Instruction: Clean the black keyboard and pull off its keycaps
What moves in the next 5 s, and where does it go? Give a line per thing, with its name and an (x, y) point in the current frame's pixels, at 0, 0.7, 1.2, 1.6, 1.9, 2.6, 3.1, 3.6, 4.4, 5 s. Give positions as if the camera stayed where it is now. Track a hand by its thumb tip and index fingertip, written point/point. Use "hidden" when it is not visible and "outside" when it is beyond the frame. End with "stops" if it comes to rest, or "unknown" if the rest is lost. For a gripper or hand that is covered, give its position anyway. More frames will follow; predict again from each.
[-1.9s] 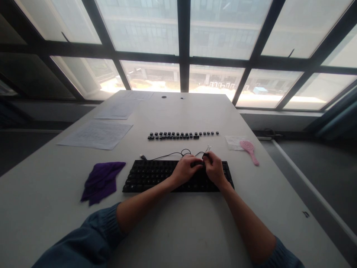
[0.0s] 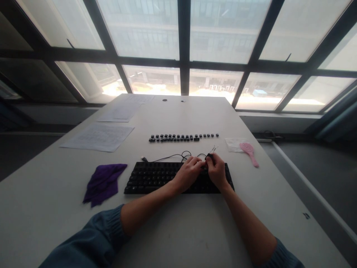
black keycap: (205, 163) (204, 136) (202, 137) stops
left hand: (202, 168)/(205, 167) (204, 137)/(205, 136) (202, 139)/(204, 138) (197, 140)/(199, 138) (197, 140)/(198, 138) (198, 135)/(199, 136) (203, 170)/(205, 166) (203, 169)/(206, 167) (206, 168)/(207, 168) (206, 169)/(211, 166)

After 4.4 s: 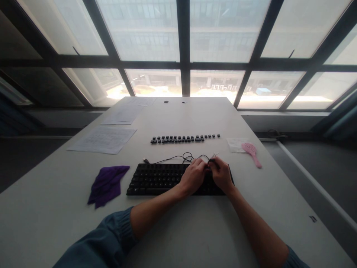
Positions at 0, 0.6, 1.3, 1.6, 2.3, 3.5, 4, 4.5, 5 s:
black wire keycap puller: (211, 160) (216, 156) (216, 156) (216, 155) (217, 155) (211, 162) (213, 162) (217, 158) (223, 156)
black keycap: hidden (210, 165) (207, 137) stops
left hand: (206, 169)/(208, 170) (207, 171)/(212, 167) (206, 137)/(207, 136) (207, 139)/(208, 138) (203, 133)/(204, 132) (209, 171)/(210, 172) (210, 171)/(211, 172) (211, 170)/(214, 167) (212, 163)/(213, 162)
right hand: (210, 162)/(210, 167) (214, 159)/(214, 164) (214, 158)/(214, 163) (214, 158)/(213, 162) (215, 157)/(214, 162) (211, 163)/(211, 168) (212, 164)/(213, 168) (216, 161)/(216, 166) (221, 157)/(220, 163)

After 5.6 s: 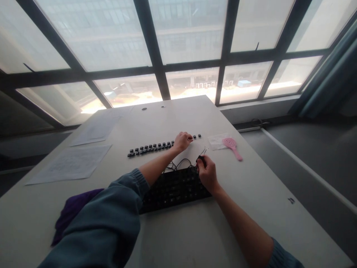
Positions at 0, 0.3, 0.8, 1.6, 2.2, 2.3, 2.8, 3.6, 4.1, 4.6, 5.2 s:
black wire keycap puller: (200, 157) (200, 157) (200, 157) (210, 154) (199, 162) (198, 162) (198, 160) (199, 166) (202, 165) (204, 160) (207, 158)
left hand: (192, 140)/(193, 139) (192, 141)/(193, 140) (188, 142)/(187, 139) (171, 148)/(174, 147) (197, 177)/(199, 172) (197, 178)/(199, 173) (197, 178)/(198, 171) (198, 173)/(200, 175) (200, 172)/(200, 171) (199, 174)/(201, 167) (195, 165)/(198, 162)
right hand: (198, 160)/(198, 164) (198, 160)/(198, 164) (198, 160)/(198, 165) (208, 153)/(207, 158) (198, 165)/(199, 169) (197, 166)/(198, 169) (198, 163)/(199, 167) (198, 168)/(198, 172) (201, 167)/(200, 169) (203, 163)/(203, 166) (204, 159)/(205, 164)

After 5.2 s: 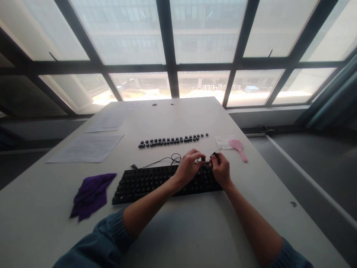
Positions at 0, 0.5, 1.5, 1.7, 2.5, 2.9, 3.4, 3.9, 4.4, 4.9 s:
black keycap: (204, 159) (202, 135) (201, 138) stops
black keycap: hidden hidden hidden hidden hidden hidden hidden (210, 161) (206, 150) (203, 134)
left hand: (204, 160)/(206, 157) (202, 137)/(203, 136) (201, 141)/(203, 141) (207, 164)/(208, 162) (207, 171)/(209, 166) (208, 168)/(208, 168) (208, 166)/(210, 166) (208, 167)/(211, 162) (207, 151)/(208, 150) (206, 135)/(205, 135)

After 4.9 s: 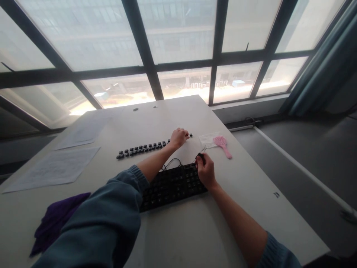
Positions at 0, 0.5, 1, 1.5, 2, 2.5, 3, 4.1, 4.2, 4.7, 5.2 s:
black wire keycap puller: (200, 154) (200, 155) (199, 157) (196, 157) (196, 159) (196, 160) (197, 160) (208, 152) stops
black keycap: hidden hidden hidden hidden hidden hidden hidden (193, 161) (188, 153) (191, 135) (189, 137)
left hand: (189, 137)/(189, 137) (189, 137)/(189, 136) (191, 164)/(193, 162) (194, 169)/(196, 167) (192, 168)/(196, 166) (194, 170)/(195, 171) (195, 169)/(196, 169) (192, 162)/(194, 161) (189, 154)/(189, 153) (191, 135)/(192, 135) (191, 138)/(191, 137)
right hand: (198, 157)/(197, 161) (198, 158)/(197, 161) (197, 159)/(198, 163) (195, 160)/(196, 165) (195, 163)/(196, 167) (195, 163)/(197, 168) (196, 163)/(197, 168) (207, 152)/(206, 159) (209, 152)/(208, 158) stops

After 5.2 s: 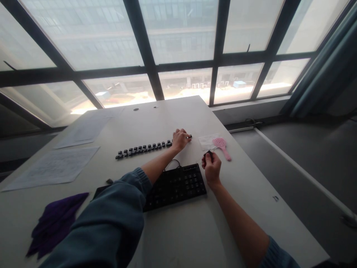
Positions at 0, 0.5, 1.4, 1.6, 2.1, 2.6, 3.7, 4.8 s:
black wire keycap puller: (209, 153) (199, 158) (201, 160) (201, 161) (198, 165) (202, 161) (212, 156) (208, 158)
black keycap: hidden hidden hidden hidden hidden (197, 170) (194, 135) (190, 141)
left hand: (191, 139)/(191, 138) (187, 141)/(189, 140) (200, 178)/(199, 169) (200, 178)/(199, 170) (197, 172)/(199, 173) (199, 171)/(200, 171) (194, 135)/(194, 135) (148, 143)/(151, 142)
right hand: (207, 153)/(206, 158) (198, 160)/(199, 164) (200, 163)/(201, 167) (199, 164)/(201, 169) (198, 167)/(199, 171) (200, 164)/(200, 169) (211, 155)/(209, 161) (204, 160)/(204, 165)

